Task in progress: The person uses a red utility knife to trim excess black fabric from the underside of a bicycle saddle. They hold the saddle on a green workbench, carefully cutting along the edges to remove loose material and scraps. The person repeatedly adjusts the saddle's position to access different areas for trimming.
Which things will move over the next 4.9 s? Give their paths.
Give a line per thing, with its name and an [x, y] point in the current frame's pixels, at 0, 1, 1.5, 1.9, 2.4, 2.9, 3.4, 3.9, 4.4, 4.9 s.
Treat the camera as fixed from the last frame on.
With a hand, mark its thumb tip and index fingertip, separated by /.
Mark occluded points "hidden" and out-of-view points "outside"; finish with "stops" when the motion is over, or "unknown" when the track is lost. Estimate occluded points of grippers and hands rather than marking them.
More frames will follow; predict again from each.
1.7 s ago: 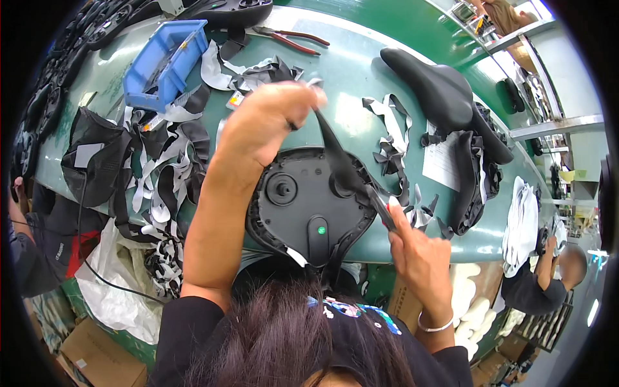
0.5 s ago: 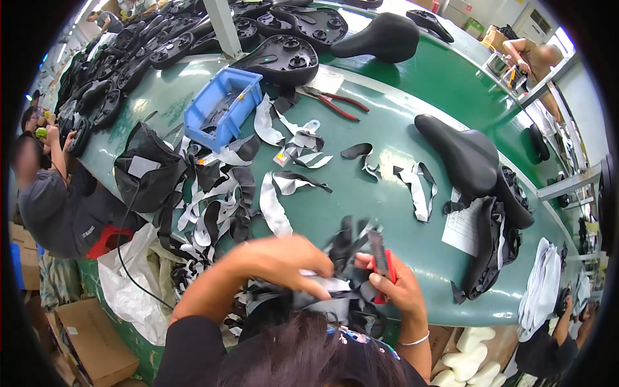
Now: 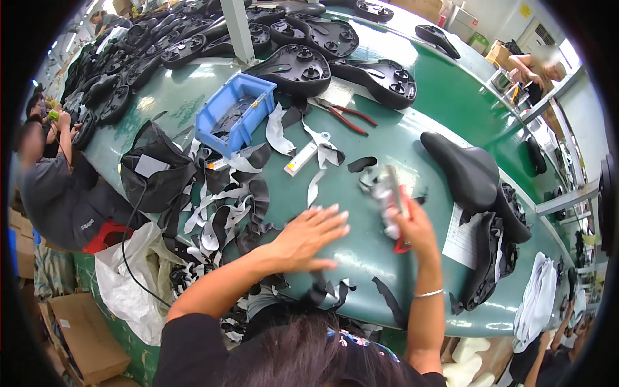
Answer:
red utility knife: [399, 205] [448, 214] [462, 198] [402, 285] [427, 239] [412, 244] [387, 301] [439, 224] [429, 259] [396, 293]
black bicycle saddle: [468, 172] [468, 172] [451, 166] [364, 221] [364, 223] [350, 225] [336, 247] [346, 252] [350, 258] [360, 259]
trimmed strip of saddle fabric: hidden hidden hidden hidden hidden hidden hidden [401, 235] [377, 249] [367, 212]
left hand: [334, 263]/[342, 230] [333, 184]/[326, 164] [326, 335]/[341, 332] [242, 271]/[230, 262] [292, 226]/[297, 232] [374, 182]/[365, 186] [332, 200]/[329, 196] [320, 221]/[303, 197] [382, 251]/[367, 248] [379, 210]/[375, 220]
right hand: [389, 213]/[390, 202] [433, 220]/[434, 205] [459, 198]/[464, 188] [412, 282]/[408, 271] [412, 248]/[421, 237] [423, 260]/[420, 234] [384, 311]/[400, 286] [420, 229]/[434, 209] [421, 274]/[434, 245] [398, 312]/[407, 282]

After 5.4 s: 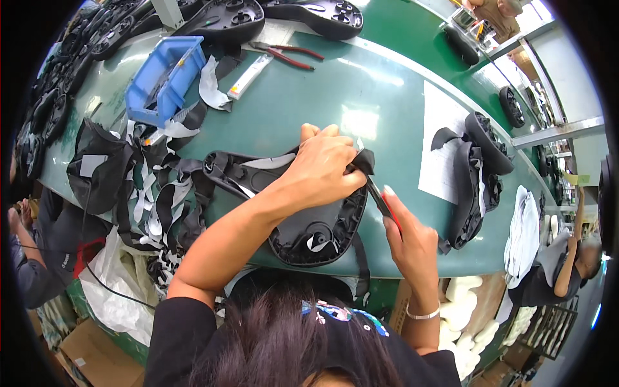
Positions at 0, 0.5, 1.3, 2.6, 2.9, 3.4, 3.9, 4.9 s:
red utility knife: [384, 205] [368, 231] [390, 175] [382, 204] [450, 167] [492, 158] [422, 42] [349, 219]
black bicycle saddle: [302, 208] [300, 199] [317, 193] [305, 230] [367, 218] [333, 33] outside outside
black bicycle saddle: hidden hidden hidden hidden [421, 4] [421, 4] [421, 4] [378, 125]
trimmed strip of saddle fabric: [362, 161] [291, 102] hidden [298, 132] stops
left hand: [353, 170]/[339, 169] [318, 105]/[334, 116] [292, 141]/[283, 139] [273, 140]/[252, 118] [346, 162]/[335, 170] [306, 38]/[318, 51] [369, 132]/[364, 131] [341, 87]/[348, 100]
right hand: [389, 220]/[389, 186] [372, 244]/[378, 210] [405, 193]/[391, 169] [355, 232]/[403, 192] [417, 179]/[443, 156] [472, 146]/[484, 140] [415, 31]/[422, 32] [367, 210]/[363, 192]

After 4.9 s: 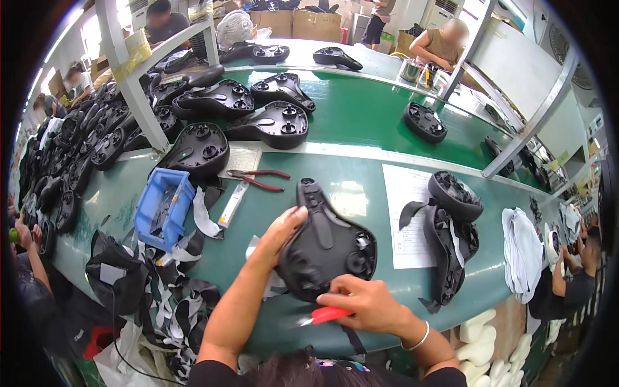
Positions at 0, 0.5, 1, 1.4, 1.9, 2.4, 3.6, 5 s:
red utility knife: [326, 314] [373, 281] [361, 294] [386, 318] [358, 271] [358, 305] [377, 300] [383, 300]
black bicycle saddle: [325, 247] [298, 299] [298, 297] [291, 313] [290, 313] [301, 306] [301, 306] [320, 318]
trimmed strip of saddle fabric: hidden hidden hidden hidden [340, 288] [314, 264] [234, 277] [311, 279]
left hand: [302, 206]/[313, 211] [285, 258]/[287, 250] [292, 253]/[287, 252] [271, 276]/[266, 266] [332, 292]/[326, 273] [315, 247]/[316, 265] [236, 242]/[250, 275] [297, 281]/[295, 276]
right hand: [340, 304]/[332, 293] [369, 294]/[370, 277] [376, 311]/[359, 291] [367, 332]/[380, 305] [348, 288]/[364, 251] [370, 319]/[363, 295] [394, 309]/[379, 289] [381, 309]/[397, 283]

